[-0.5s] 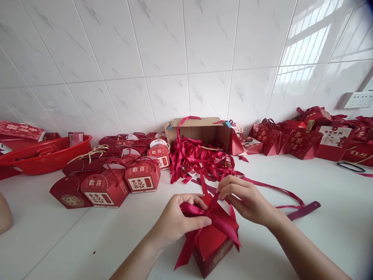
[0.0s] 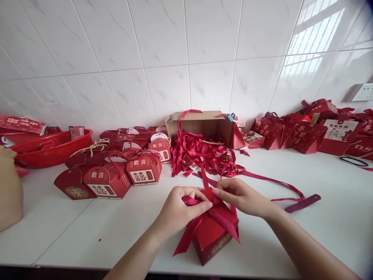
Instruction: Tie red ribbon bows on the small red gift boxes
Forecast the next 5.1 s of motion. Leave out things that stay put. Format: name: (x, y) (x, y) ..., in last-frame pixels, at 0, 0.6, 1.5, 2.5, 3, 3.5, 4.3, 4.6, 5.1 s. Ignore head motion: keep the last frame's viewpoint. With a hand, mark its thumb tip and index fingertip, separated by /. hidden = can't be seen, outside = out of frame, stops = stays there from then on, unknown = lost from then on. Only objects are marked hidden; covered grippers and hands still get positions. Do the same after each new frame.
small red gift box with ribbon bow: (212, 229) (214, 229) (214, 230) (214, 230) (213, 230) (212, 231) (206, 230) (203, 231) hidden
left hand: (213, 202)/(208, 209) (214, 207)/(200, 213) (214, 203)/(209, 209) (216, 203)/(207, 206) (215, 203)/(204, 208) (212, 207)/(200, 209) (154, 198)/(161, 198) (163, 203)/(163, 203) (166, 207)/(163, 203)
right hand: (214, 188)/(227, 201) (216, 184)/(229, 195) (221, 196)/(215, 191) (217, 193)/(215, 189) (215, 180)/(224, 183) (216, 181)/(224, 183) (214, 193)/(212, 194) (208, 206)/(210, 213) unknown

